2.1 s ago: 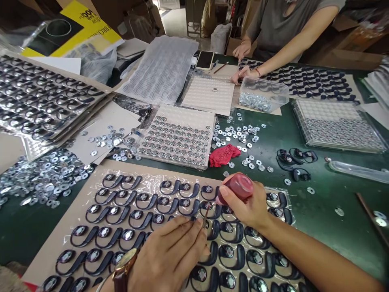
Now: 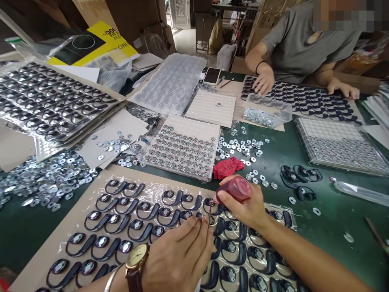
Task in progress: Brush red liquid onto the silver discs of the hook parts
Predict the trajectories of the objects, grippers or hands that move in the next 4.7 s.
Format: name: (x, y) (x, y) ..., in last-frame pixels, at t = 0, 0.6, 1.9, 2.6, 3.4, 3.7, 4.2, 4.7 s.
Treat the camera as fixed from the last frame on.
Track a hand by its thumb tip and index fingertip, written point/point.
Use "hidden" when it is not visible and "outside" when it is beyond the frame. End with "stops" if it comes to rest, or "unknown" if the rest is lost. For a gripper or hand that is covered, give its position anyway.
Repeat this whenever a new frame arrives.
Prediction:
red liquid squeeze bottle: (235, 191) (239, 188) (237, 193) (271, 194) (264, 197) (267, 195) (267, 194) (272, 195)
thin metal-handled brush: (208, 230) (207, 227) (183, 216) (224, 217) (234, 229) (234, 228) (234, 223) (235, 223)
left hand: (206, 254)/(214, 235) (203, 252)/(213, 233) (195, 214)/(206, 211) (228, 245)/(238, 233) (231, 261)/(241, 241) (230, 259)/(240, 242) (235, 254)/(240, 237) (238, 245)/(243, 234)
right hand: (219, 193)/(222, 186) (224, 187)/(227, 185) (221, 195)/(224, 190) (260, 189)/(258, 190) (249, 195)/(250, 192) (252, 191)/(253, 191) (253, 190)/(253, 192) (257, 190)/(255, 198)

